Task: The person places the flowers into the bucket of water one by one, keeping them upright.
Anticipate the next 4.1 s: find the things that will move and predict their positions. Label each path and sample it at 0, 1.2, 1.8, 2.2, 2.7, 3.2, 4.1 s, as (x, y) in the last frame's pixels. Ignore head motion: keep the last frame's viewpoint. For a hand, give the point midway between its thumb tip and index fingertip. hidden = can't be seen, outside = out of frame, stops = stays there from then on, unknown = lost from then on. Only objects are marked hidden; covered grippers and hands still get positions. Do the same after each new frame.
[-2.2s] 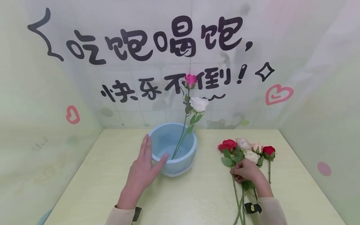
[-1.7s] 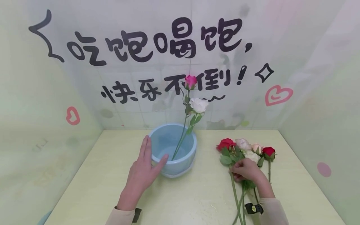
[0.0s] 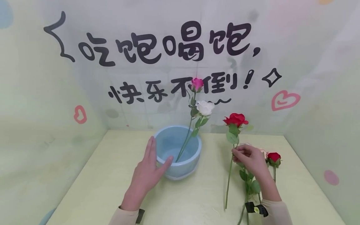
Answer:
large red rose: (233, 146) (240, 111) (241, 106) (233, 107) (226, 111) (212, 119) (204, 128)
right hand: (227, 151) (230, 120) (230, 114) (223, 114) (215, 117) (203, 125) (196, 135)

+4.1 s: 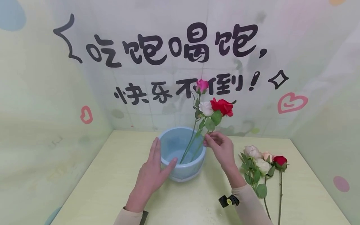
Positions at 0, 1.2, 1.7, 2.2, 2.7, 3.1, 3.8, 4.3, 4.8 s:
large red rose: (209, 129) (207, 133) (207, 134) (206, 135) stops
right hand: (201, 136) (199, 140) (198, 141) (198, 140) (199, 139) (200, 140) (201, 142) (215, 146) (236, 155)

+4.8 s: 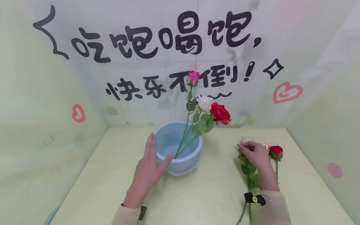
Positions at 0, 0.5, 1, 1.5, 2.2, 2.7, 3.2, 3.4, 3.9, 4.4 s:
large pale pink rose: (247, 161) (247, 161) (247, 161) (247, 161) (247, 162) (246, 160) (243, 151) (244, 149) (252, 139) (252, 135)
right hand: (233, 147) (244, 157) (243, 163) (241, 165) (239, 166) (243, 162) (239, 153) (240, 151) (245, 140) (244, 136)

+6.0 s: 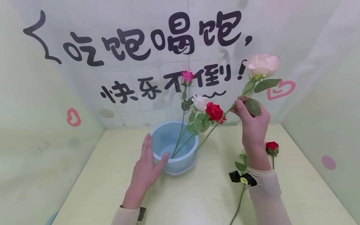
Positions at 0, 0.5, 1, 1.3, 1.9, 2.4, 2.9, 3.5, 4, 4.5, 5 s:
large pale pink rose: (240, 100) (230, 102) (213, 112) (207, 116) (204, 122) (201, 126) stops
right hand: (231, 101) (221, 104) (206, 115) (200, 120) (196, 126) (194, 130) (195, 131) (195, 132) (201, 134) (213, 143) (239, 156)

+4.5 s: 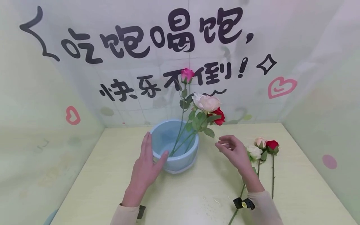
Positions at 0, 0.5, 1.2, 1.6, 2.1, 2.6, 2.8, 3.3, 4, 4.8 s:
large cream rose: (247, 171) (247, 171) (247, 170) (246, 171) (247, 170) (246, 167) (244, 164) (242, 152) (238, 142) (231, 124)
right hand: (213, 141) (239, 155) (241, 163) (240, 164) (241, 165) (240, 161) (239, 156) (237, 143) (235, 133) (231, 112)

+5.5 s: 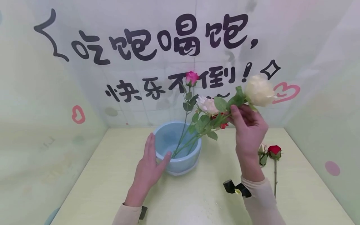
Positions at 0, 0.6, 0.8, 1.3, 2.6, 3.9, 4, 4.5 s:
large cream rose: (226, 117) (206, 124) (205, 126) (201, 130) (198, 135) stops
right hand: (228, 106) (205, 117) (202, 120) (197, 126) (192, 131) (198, 132) (200, 133) (209, 137)

